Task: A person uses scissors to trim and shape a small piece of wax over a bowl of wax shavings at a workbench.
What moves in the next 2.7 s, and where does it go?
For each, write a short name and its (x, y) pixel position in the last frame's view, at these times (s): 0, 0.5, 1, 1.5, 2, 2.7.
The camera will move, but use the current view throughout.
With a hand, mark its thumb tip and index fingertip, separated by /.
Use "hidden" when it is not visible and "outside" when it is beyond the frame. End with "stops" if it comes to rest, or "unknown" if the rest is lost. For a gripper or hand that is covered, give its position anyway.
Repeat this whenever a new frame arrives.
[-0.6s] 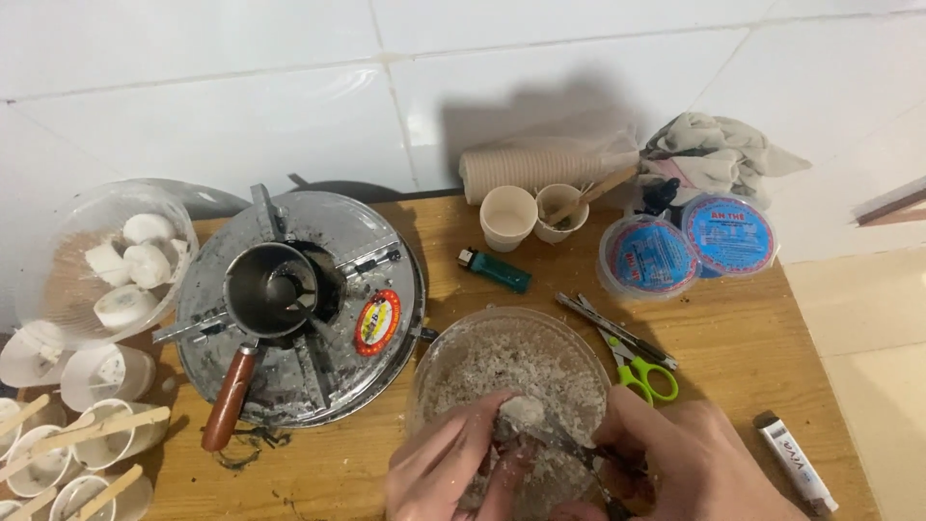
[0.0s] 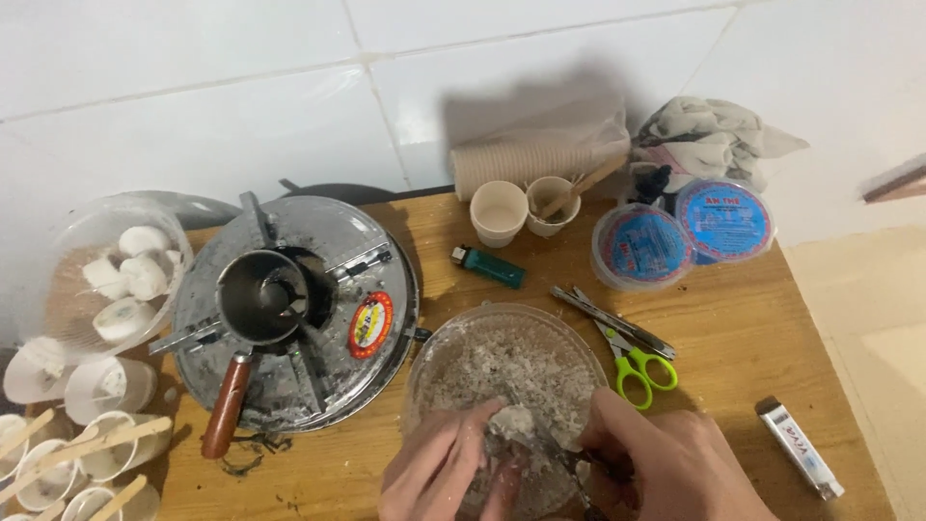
black-handled scissors: (570, 459) (569, 469) (560, 457) (555, 462) stops
small piece of wax: (511, 426) (508, 418) (504, 423) (483, 407) (490, 427) (480, 417)
left hand: (505, 433)/(505, 402) (506, 423)/(499, 398) (504, 432)/(491, 438) (487, 428)/(468, 402) (498, 456)/(477, 432) (475, 439)/(467, 403)
right hand: (609, 485)/(610, 459) (582, 491)/(620, 490) (536, 518)/(600, 470) outside/(594, 480) outside/(580, 476) outside/(588, 486)

